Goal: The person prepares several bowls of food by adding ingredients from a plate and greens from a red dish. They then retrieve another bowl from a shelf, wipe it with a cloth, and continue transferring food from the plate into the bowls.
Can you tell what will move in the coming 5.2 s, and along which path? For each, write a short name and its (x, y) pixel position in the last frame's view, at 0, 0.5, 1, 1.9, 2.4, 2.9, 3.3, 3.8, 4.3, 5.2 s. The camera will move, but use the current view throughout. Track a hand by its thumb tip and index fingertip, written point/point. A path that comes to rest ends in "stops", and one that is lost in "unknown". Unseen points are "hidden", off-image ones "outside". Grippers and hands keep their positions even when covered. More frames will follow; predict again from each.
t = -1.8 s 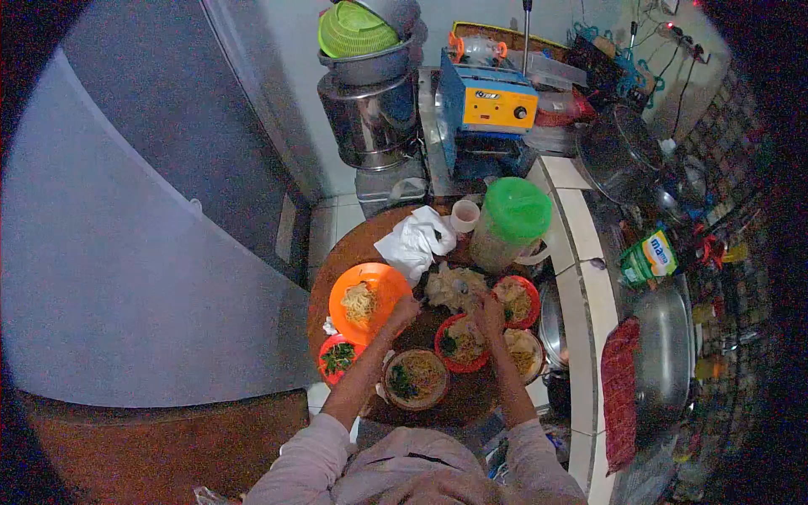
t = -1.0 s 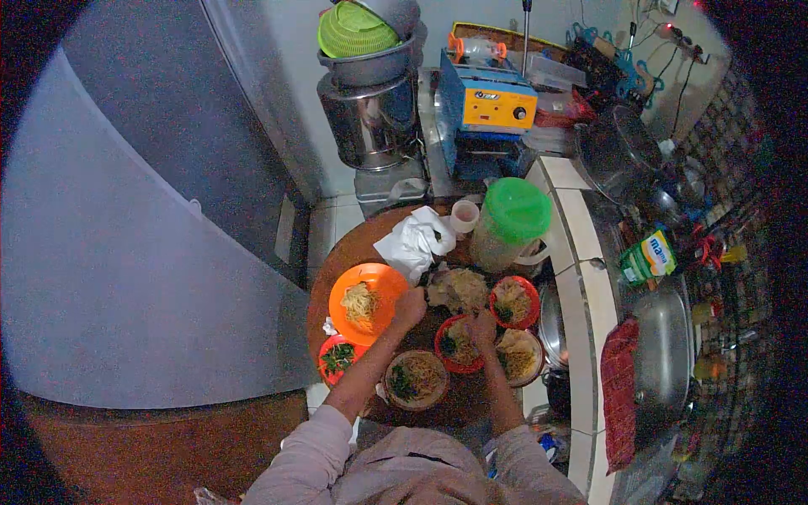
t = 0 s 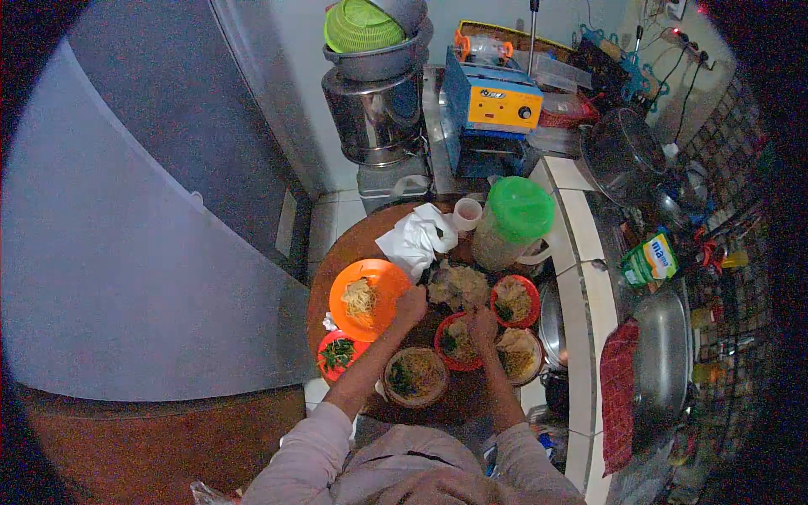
metal spoon: (428, 279) (427, 279) (429, 289) (436, 296) (430, 291) (437, 290) (438, 288) (434, 300) (437, 292) (442, 289)
metal spoon: (470, 304) (472, 302) (479, 299) (475, 303) (479, 300) (480, 296) (478, 298) (479, 298) (478, 299) (481, 291)
right hand: (471, 310)/(477, 305) (472, 304)/(481, 312) (477, 298)/(481, 295) (474, 304)/(479, 302) (477, 300)/(482, 299) (478, 299)/(481, 296) (475, 301)/(480, 301) (476, 301)/(480, 299) (476, 301)/(483, 297) (483, 288)/(483, 288)

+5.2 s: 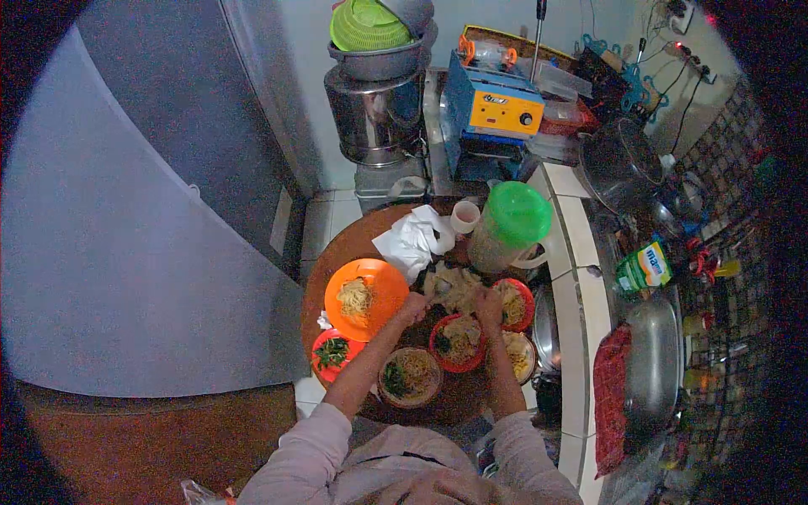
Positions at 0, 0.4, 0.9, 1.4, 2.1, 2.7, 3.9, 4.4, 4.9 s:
metal spoon: (438, 290) (439, 294) (440, 293) (441, 291) (436, 295) (429, 289) (427, 286) (431, 278) (415, 286)
metal spoon: (477, 293) (475, 295) (474, 295) (473, 295) (475, 299) (476, 299) (473, 301) (472, 299) (459, 295)
left hand: (431, 301)/(427, 308) (431, 302)/(431, 305) (430, 303)/(433, 303) (432, 302)/(435, 300) (428, 307)/(427, 310) (419, 301)/(420, 306) (424, 295)/(419, 301) (440, 291)/(434, 285) (407, 300)/(405, 300)
right hand: (479, 290)/(479, 291) (478, 298)/(478, 296) (473, 297)/(477, 297) (474, 296)/(475, 297) (475, 299)/(479, 297) (470, 301)/(476, 294) (466, 301)/(472, 296) (474, 295)/(486, 297) (455, 303)/(461, 303)

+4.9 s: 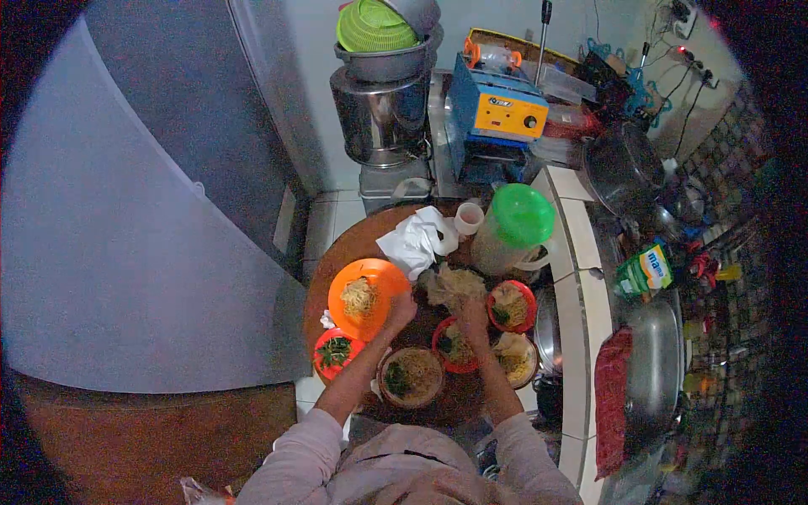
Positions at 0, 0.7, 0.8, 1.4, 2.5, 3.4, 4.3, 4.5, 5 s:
metal spoon: (418, 287) (421, 285) (420, 289) (417, 291) (431, 283) (434, 286) (439, 285) (438, 287) (430, 281)
left hand: (410, 301)/(408, 300) (417, 303)/(414, 301) (417, 305)/(414, 303) (411, 304)/(410, 301) (427, 304)/(423, 304) (432, 301)/(428, 301) (435, 303)/(428, 306) (433, 303)/(425, 303) (433, 297)/(427, 295)
right hand: (458, 304)/(463, 304) (468, 292)/(471, 293) (465, 295)/(468, 293) (457, 299)/(460, 297) (471, 287)/(475, 291) (474, 289)/(474, 294) stops

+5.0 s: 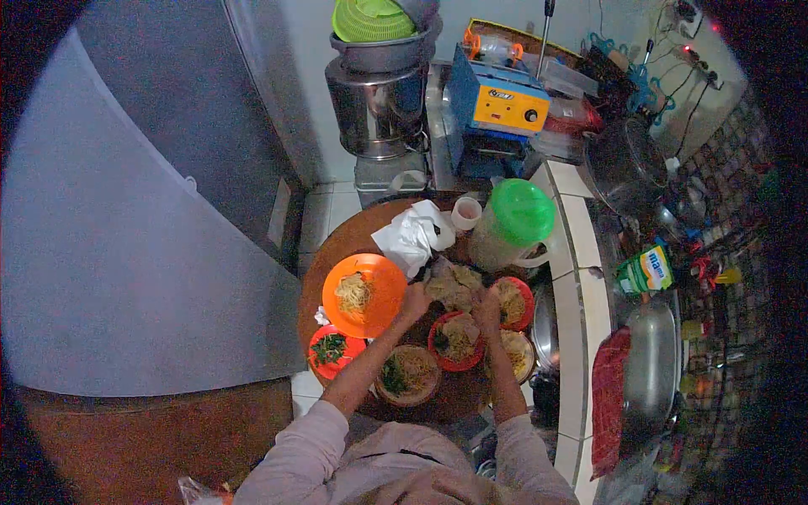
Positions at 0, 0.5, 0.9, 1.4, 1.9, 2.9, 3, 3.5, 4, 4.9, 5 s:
metal spoon: (427, 276) (429, 279) (438, 279) (429, 278) (429, 274) (458, 299) stops
left hand: (430, 293)/(423, 292) (431, 295)/(424, 295) (438, 295)/(423, 297) (427, 291)/(421, 294) (431, 290)/(426, 293) (456, 314)/(444, 317) (460, 316)/(446, 317) (451, 316)/(446, 312) (450, 318)/(449, 315) (446, 316)/(442, 317) (443, 317)/(439, 318)
right hand: (472, 291)/(476, 292) (472, 290)/(473, 291) (475, 299)/(482, 291) (467, 293)/(468, 287) (472, 289)/(475, 286) (485, 320)/(481, 316) (480, 325)/(482, 321) (487, 319)/(486, 317) (487, 317)/(491, 313) (485, 315)/(489, 305) (483, 316)/(486, 308)

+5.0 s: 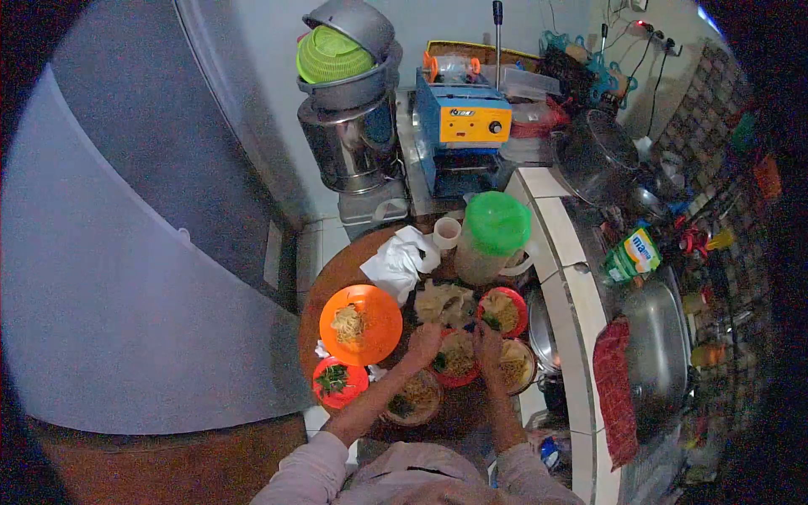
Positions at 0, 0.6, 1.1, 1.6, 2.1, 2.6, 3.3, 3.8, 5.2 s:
metal spoon: (448, 313) (445, 310) (444, 309) (445, 313) (447, 311) (446, 311) (436, 310) (427, 304) (441, 303)
metal spoon: (471, 313) (463, 314) (465, 313) (471, 320) (473, 320) (473, 323) (472, 330) (470, 329) (474, 324)
left hand: (437, 335)/(433, 337) (436, 332)/(434, 331) (437, 331)/(432, 332) (435, 338)/(430, 337) (440, 334)/(434, 335) (437, 335)/(432, 334) (431, 320)/(429, 316) (421, 320)/(419, 312) (435, 317)/(432, 315)

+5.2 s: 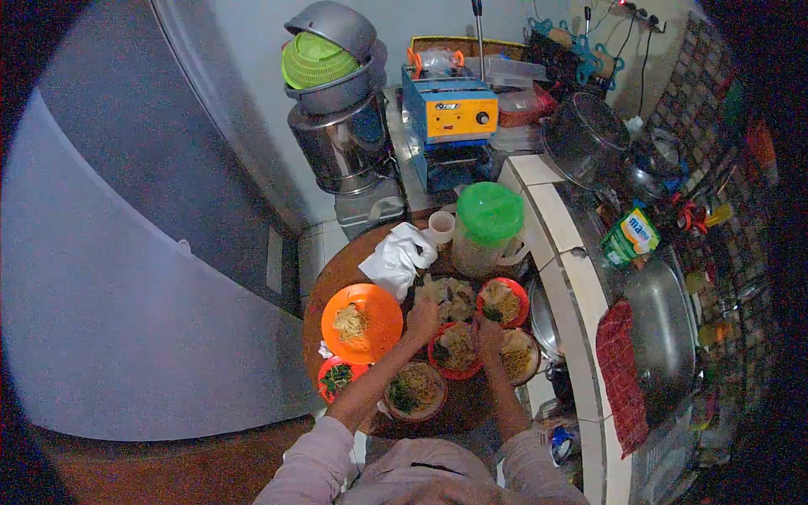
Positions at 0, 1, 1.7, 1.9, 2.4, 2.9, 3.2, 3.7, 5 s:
metal spoon: (439, 297) (435, 313) (438, 312) (440, 311) (441, 312) (418, 308) (406, 305) (414, 313) (413, 312)
metal spoon: (473, 316) (467, 317) (458, 317) (463, 315) (466, 319) (459, 322) (445, 316) stops
left hand: (434, 311)/(431, 309) (429, 326)/(425, 323) (435, 328)/(432, 321) (437, 328)/(433, 320) (435, 330)/(430, 324) (412, 319)/(411, 319) (395, 320)/(395, 316) (409, 318)/(404, 319) (402, 322)/(405, 316)
right hand: (474, 321)/(478, 319) (465, 327)/(470, 323) (472, 322)/(477, 319) (472, 320)/(474, 319) (472, 324)/(470, 322) (462, 330)/(465, 326) (458, 332)/(460, 323) (460, 330)/(462, 323) (455, 321)/(464, 324)

